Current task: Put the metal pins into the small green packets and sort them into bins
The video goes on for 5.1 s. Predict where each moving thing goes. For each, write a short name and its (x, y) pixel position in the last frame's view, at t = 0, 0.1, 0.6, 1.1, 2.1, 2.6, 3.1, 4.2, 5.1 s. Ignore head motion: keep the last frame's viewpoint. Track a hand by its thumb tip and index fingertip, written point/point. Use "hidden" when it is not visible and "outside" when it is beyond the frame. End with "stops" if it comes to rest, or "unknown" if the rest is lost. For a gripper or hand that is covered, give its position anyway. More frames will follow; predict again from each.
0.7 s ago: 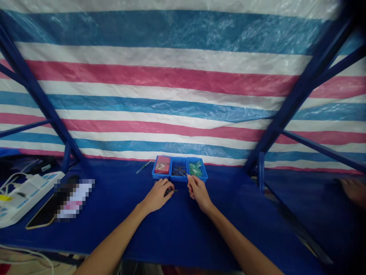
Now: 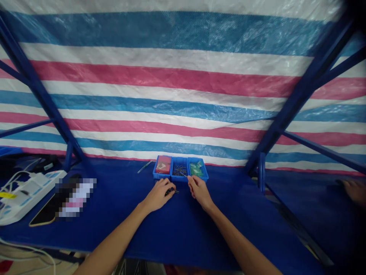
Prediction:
thin metal pin: hidden hidden hidden (178, 189) (185, 177) (185, 176) (185, 174) hidden hidden
thin metal pin: hidden hidden hidden hidden hidden hidden hidden (177, 191) (181, 180)
right hand: (188, 175)/(190, 186) (188, 175)/(190, 185) (181, 186)/(181, 185) (181, 187)/(182, 189) (187, 177)/(185, 181) (185, 179)/(187, 185) (187, 175)/(188, 184) (183, 180)/(185, 183) (183, 182)/(184, 185)

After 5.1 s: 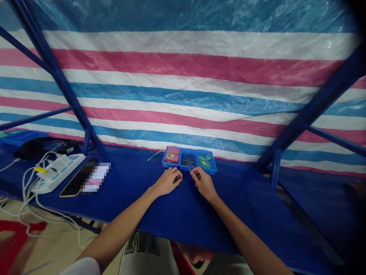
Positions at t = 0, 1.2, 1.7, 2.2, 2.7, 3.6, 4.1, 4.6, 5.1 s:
thin metal pin: hidden hidden hidden (185, 179) (185, 174) (190, 167) (195, 165) hidden hidden
right hand: (191, 172)/(192, 175) (191, 170)/(189, 167) (186, 180)/(185, 182) (188, 177)/(186, 179) (187, 175)/(186, 176) (194, 171)/(191, 167) (197, 166)/(197, 175) (190, 173)/(188, 173) (185, 180)/(185, 180)

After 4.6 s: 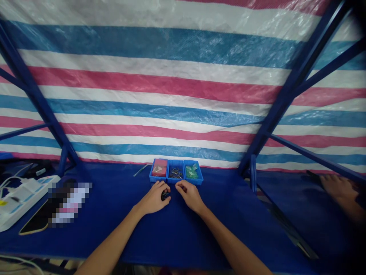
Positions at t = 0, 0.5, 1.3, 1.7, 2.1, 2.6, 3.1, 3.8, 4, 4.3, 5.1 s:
thin metal pin: hidden hidden (175, 187) (178, 184) (179, 185) (179, 185) (180, 182) stops
right hand: (177, 186)/(175, 186) (173, 194)/(173, 194) (179, 189)/(180, 188) (180, 184)/(180, 185) (179, 185)/(181, 185) (176, 186)/(182, 187) (179, 183)/(181, 183) (180, 181)/(182, 187) (181, 181)/(184, 190) (179, 182)/(181, 187) (178, 184)/(183, 186)

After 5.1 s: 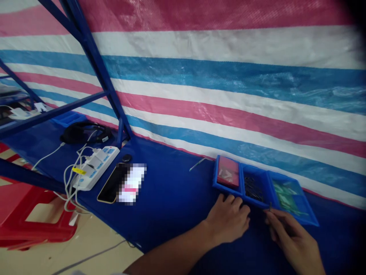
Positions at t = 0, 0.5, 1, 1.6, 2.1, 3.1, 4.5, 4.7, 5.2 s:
thin metal pin: hidden hidden hidden hidden hidden (273, 215) (278, 207) (273, 205) hidden
left hand: (252, 219)/(244, 213) (248, 217)/(242, 212) (247, 216)/(242, 214) (259, 242)/(247, 216) (253, 241)/(243, 214) (252, 228)/(245, 218) (248, 220)/(245, 218) stops
right hand: (267, 215)/(267, 213) (274, 212)/(268, 212) (280, 211)/(271, 216) (253, 219)/(249, 211) (249, 220)/(249, 223) (284, 223)/(268, 217) (289, 217)/(276, 222) (285, 215)/(269, 208) (253, 221)/(252, 223)

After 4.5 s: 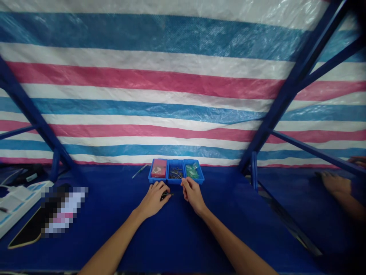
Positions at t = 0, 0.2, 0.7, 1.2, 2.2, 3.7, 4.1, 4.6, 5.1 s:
thin metal pin: hidden hidden hidden (176, 190) (178, 182) (180, 181) (180, 179) hidden hidden
right hand: (183, 178)/(183, 187) (180, 178)/(178, 180) (174, 194)/(174, 196) (179, 183)/(177, 190) (180, 182)/(180, 185) (181, 180)/(182, 188) (183, 179)/(181, 185) (174, 196)/(173, 195) (178, 187)/(179, 189)

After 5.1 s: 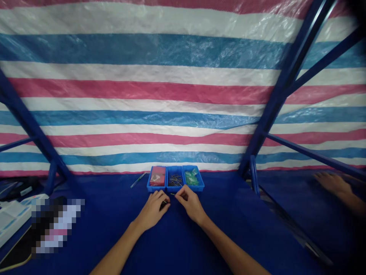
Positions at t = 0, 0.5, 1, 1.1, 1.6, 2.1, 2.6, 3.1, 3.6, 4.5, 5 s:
thin metal pin: (173, 194) (178, 189) (178, 190) (178, 190) (179, 189) (181, 187) hidden hidden hidden hidden hidden
right hand: (177, 195)/(179, 197) (180, 189)/(180, 197) (179, 190)/(181, 196) (180, 189)/(183, 197) (179, 189)/(181, 196) (183, 186)/(184, 196) (175, 204)/(174, 203) (173, 207)/(174, 207) (175, 203)/(174, 206) (177, 195)/(177, 195) (179, 190)/(178, 195)

